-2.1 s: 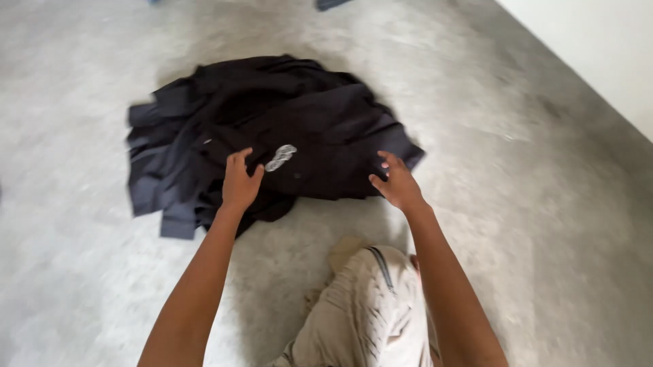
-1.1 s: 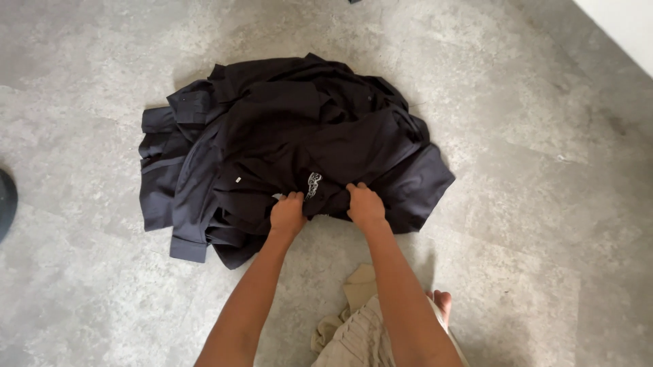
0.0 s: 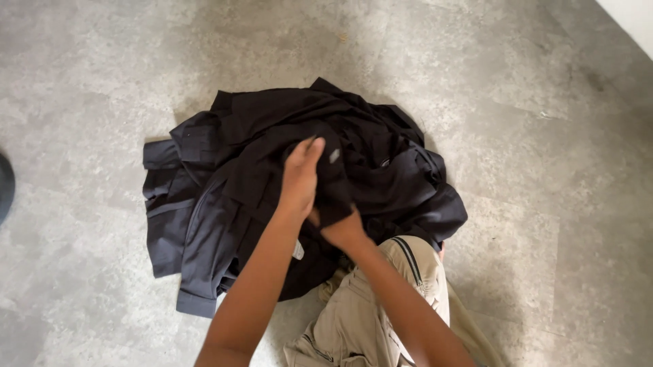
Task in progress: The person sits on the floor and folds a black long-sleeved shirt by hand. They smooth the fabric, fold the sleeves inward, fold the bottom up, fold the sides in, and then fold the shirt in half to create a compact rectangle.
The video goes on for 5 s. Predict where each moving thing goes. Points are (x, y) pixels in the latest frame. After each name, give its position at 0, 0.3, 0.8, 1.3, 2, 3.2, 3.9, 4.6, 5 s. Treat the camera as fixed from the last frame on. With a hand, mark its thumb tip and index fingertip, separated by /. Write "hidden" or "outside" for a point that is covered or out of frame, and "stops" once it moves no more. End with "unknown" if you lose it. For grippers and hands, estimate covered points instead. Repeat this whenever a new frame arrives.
black shirt with white lettering: (352, 194) (366, 183) (403, 153) (611, 312) (590, 316) (546, 300) (550, 307) (526, 306) (570, 345)
left hand: (321, 140)/(319, 137) (349, 172)/(320, 158) (400, 158)/(370, 153) outside/(619, 320) (519, 272)/(511, 262) (506, 264)/(504, 236) (521, 296)/(519, 272) (521, 308)/(496, 300) (503, 334)/(496, 313)
right hand: (310, 211)/(312, 189) (403, 174)/(409, 151) (430, 179)/(435, 172) (634, 340)/outside (583, 339)/(598, 335) (579, 335)/(579, 356) outside outside outside

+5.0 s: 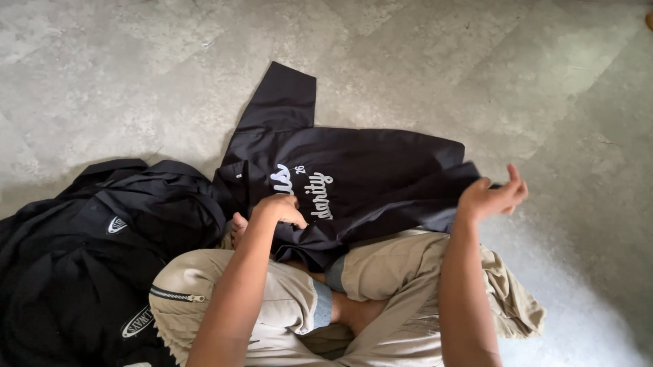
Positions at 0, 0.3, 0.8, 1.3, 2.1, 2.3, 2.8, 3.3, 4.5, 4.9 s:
black shirt with white lettering: (342, 183) (342, 183) (350, 146) (347, 123) (347, 143) (358, 142) (352, 146) (347, 155) (355, 117) (358, 90)
left hand: (300, 233)/(297, 219) (308, 205)/(290, 175) (316, 165)/(295, 128) (287, 135)/(279, 120) (256, 164)/(244, 176) (281, 147)/(257, 136) (277, 164)/(275, 179) (257, 182)/(223, 176) (273, 47)/(268, 47) (283, 12)/(278, 2)
right hand: (482, 187)/(501, 168) (392, 180)/(392, 174) (383, 147)/(411, 133) (336, 169)/(343, 148) (436, 175)/(451, 170) (368, 192)/(367, 188) (325, 215)/(326, 214) (363, 206)/(361, 193) (437, 74)/(440, 79) (450, 42)/(471, 20)

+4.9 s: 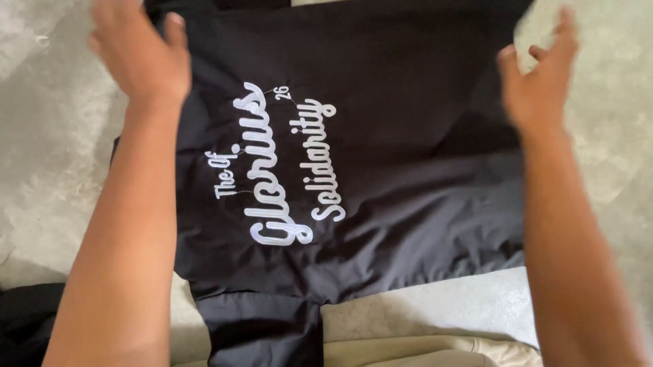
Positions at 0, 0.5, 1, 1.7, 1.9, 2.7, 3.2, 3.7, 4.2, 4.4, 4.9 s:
black shirt with white lettering: (342, 148) (338, 168) (332, 163) (331, 183) (331, 183) (330, 175) (333, 200) (339, 185) (339, 192) stops
left hand: (169, 17)/outside (248, 249)/(218, 200) (187, 242)/(186, 243) (219, 243)/(214, 218) (270, 250)/(247, 205) (202, 256)/(201, 259) (197, 292)/(161, 285) (328, 332)/(321, 303) (339, 312)/(340, 292) (344, 300)/(327, 281) (367, 292)/(344, 254)
right hand: (509, 50)/(566, 12) (464, 212)/(490, 181) (498, 245)/(503, 238) (404, 244)/(417, 210) (378, 232)/(400, 196) (298, 334)/(312, 306) (360, 319)/(356, 306) (499, 256)/(507, 253) (510, 263)/(507, 259) (522, 263)/(521, 260) (428, 276)/(434, 243)

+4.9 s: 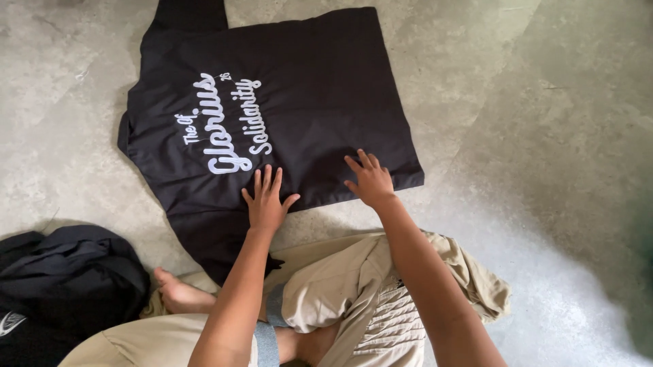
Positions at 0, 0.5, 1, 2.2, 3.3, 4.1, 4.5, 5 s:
black shirt with white lettering: (267, 117) (267, 117) (267, 117) (257, 126) (261, 123) (252, 134) (241, 137) (245, 136)
left hand: (299, 196)/(280, 170) (316, 195)/(295, 166) (320, 197)/(300, 167) (171, 203)/(171, 209) (263, 233)/(265, 224) (182, 218)/(176, 222) (177, 214)/(162, 215) (210, 231)/(226, 210)
right hand: (347, 184)/(347, 160) (354, 172)/(373, 146) (386, 163)/(410, 142) (219, 274)/(215, 245) (405, 183)/(430, 176) (254, 276)/(231, 235) (249, 262)/(218, 234) (266, 219)/(266, 209)

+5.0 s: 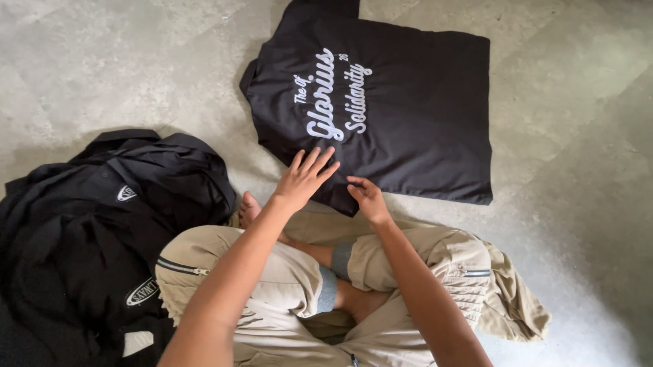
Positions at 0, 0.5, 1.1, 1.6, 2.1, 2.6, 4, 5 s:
black shirt with white lettering: (369, 107) (371, 105) (376, 104) (382, 100) (375, 104) (378, 121) (376, 104) (383, 104)
left hand: (311, 179)/(337, 163) (324, 185)/(332, 172) (333, 173)/(322, 173) (336, 185)/(337, 183) (335, 193)/(329, 185) (333, 198)/(323, 202) (272, 139)/(262, 142) (272, 139)/(263, 143)
right hand: (351, 187)/(350, 179) (359, 180)/(358, 173) (357, 185)/(356, 172) (418, 184)/(416, 171) (440, 201)/(438, 193) (445, 199)/(443, 197) (474, 186)/(485, 191) (496, 177)/(507, 189)

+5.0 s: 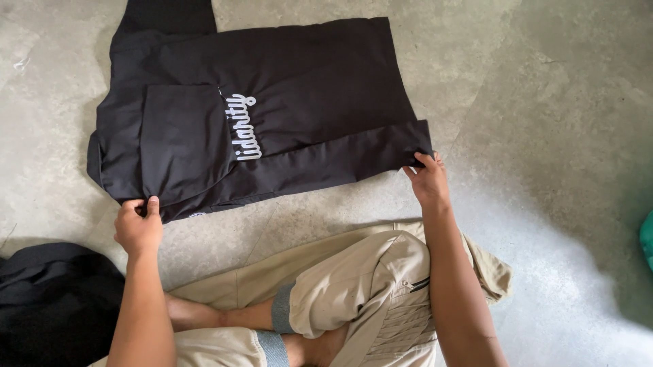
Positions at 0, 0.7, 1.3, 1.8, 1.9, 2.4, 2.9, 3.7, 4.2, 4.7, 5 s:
black shirt with white lettering: (260, 117) (258, 121) (263, 136) (257, 140) (258, 141) (253, 142) (255, 139) (261, 135) stops
left hand: (153, 198)/(146, 205) (140, 195)/(145, 207) (173, 226)/(165, 233) (156, 212)/(154, 210) (152, 211)/(151, 209) (146, 210)/(150, 212) (159, 201)/(129, 198) (235, 199)/(219, 179) (246, 201)/(220, 175) stops
right hand: (417, 154)/(432, 164) (417, 153)/(423, 172) (333, 167)/(335, 150) (220, 152)/(242, 132) (221, 144)/(236, 132) (217, 135)/(229, 129) (401, 142)/(410, 129) (424, 138)/(425, 141) (311, 165)/(306, 154) (371, 181)/(378, 148) (418, 161)/(430, 160)

